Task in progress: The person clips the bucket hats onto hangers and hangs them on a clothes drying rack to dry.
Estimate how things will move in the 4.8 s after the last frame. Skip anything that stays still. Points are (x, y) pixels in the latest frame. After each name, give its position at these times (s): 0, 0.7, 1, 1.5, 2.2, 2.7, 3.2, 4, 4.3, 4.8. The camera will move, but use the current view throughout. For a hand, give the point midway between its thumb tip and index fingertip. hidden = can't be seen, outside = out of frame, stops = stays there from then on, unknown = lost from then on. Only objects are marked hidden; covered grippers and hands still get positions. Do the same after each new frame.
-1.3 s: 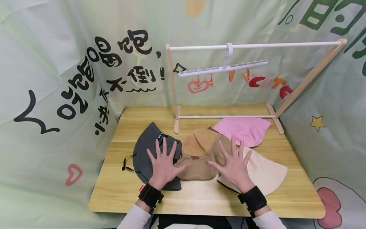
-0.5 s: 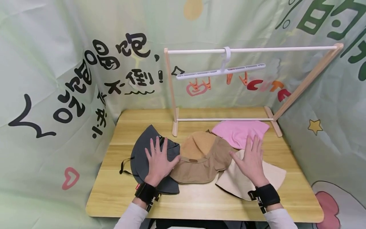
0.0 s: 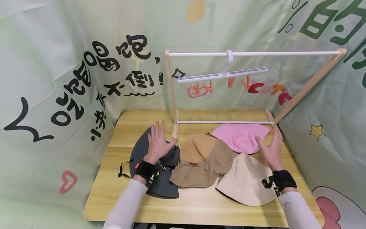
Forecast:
wooden drying rack with white rails: (252, 54) (252, 54) (252, 54) (248, 55) (239, 55) (229, 55) (220, 55) (205, 55) stops
white hanger with orange clips: (224, 74) (224, 74) (224, 74) (223, 75) (213, 75) (206, 75) (196, 76) (183, 76) stops
left hand: (173, 130) (171, 94) (171, 87) (177, 91) (169, 92) (162, 93) (155, 93) (144, 92) stops
right hand: (269, 131) (300, 100) (308, 92) (306, 86) (297, 87) (291, 87) (284, 87) (272, 87) (271, 86) (271, 101)

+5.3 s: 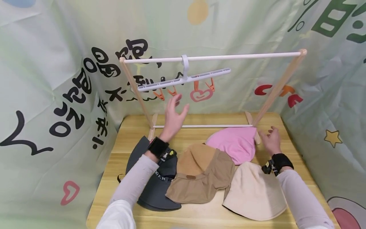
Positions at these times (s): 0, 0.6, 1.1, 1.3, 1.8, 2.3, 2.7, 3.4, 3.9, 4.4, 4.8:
white hanger with orange clips: (185, 80) (185, 80) (186, 80) (187, 80) (191, 80) (191, 79) (194, 79) (192, 81) stops
pink bucket hat: (234, 144) (234, 144) (234, 144) (234, 144) (234, 138) (232, 138) (233, 134) (239, 127) (240, 128) (240, 129) (245, 134)
left hand: (188, 99) (210, 84) (214, 78) (216, 78) (220, 80) (222, 81) (226, 85) (225, 83) (222, 88) (219, 92) (223, 92)
right hand: (271, 128) (262, 138) (261, 140) (259, 141) (255, 136) (256, 134) (256, 126) (256, 111) (256, 109) stops

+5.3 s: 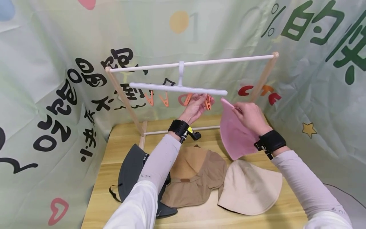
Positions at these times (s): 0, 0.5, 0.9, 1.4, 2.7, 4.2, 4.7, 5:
white hanger with orange clips: (180, 88) (179, 89) (180, 89) (182, 88) (194, 81) stops
pink bucket hat: (237, 134) (237, 139) (234, 143) (228, 143) (225, 132) (220, 124) stops
left hand: (211, 94) (213, 91) (213, 92) (215, 92) (216, 91) (201, 90) (205, 87) (206, 89)
right hand: (236, 110) (228, 114) (222, 117) (221, 113) (229, 117) (218, 151) (215, 159) (218, 165)

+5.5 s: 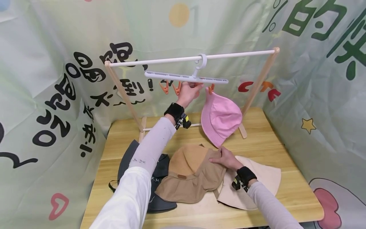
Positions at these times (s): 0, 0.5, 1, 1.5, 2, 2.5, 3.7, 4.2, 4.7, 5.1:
brown and tan bucket hat: (191, 173) (192, 172) (191, 172) (193, 171) (200, 157) (202, 139) (200, 127) stops
left hand: (206, 83) (206, 82) (206, 83) (206, 84) (207, 85) (209, 85) (213, 87) stops
right hand: (218, 159) (221, 154) (221, 154) (220, 152) (225, 135) (225, 120) (218, 106) (216, 105) (215, 99) (215, 99)

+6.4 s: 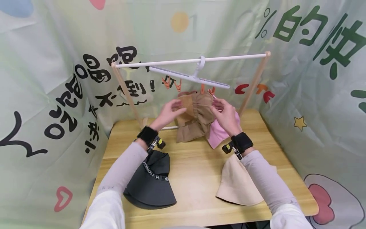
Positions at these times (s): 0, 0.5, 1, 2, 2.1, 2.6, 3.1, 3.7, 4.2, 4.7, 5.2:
dark gray bucket hat: (150, 175) (150, 175) (146, 175) (149, 177) (149, 177) (148, 176) (146, 172) (147, 171) (148, 164) (146, 158) (149, 147)
left hand: (187, 105) (138, 134) (128, 154) (130, 166) (129, 165) (127, 163) (126, 157) (127, 155) (132, 148) (135, 138) (145, 125)
right hand: (215, 104) (204, 100) (200, 93) (177, 84) (177, 82) (180, 80) (179, 80) (180, 82) (179, 85) stops

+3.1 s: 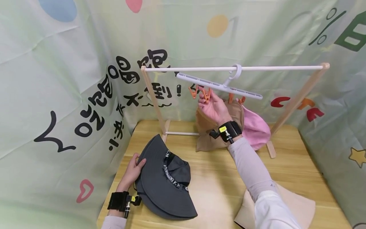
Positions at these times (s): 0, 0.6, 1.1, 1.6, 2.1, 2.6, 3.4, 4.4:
dark gray bucket hat: (164, 180) (164, 179) (166, 173) (165, 168) (170, 158) (177, 152) (176, 143) (182, 145)
left hand: (146, 160) (147, 159) (153, 153) (156, 144) (168, 132) (181, 125) (184, 121) (179, 123)
right hand: (208, 87) (210, 90) (208, 93) (207, 94) (207, 94) stops

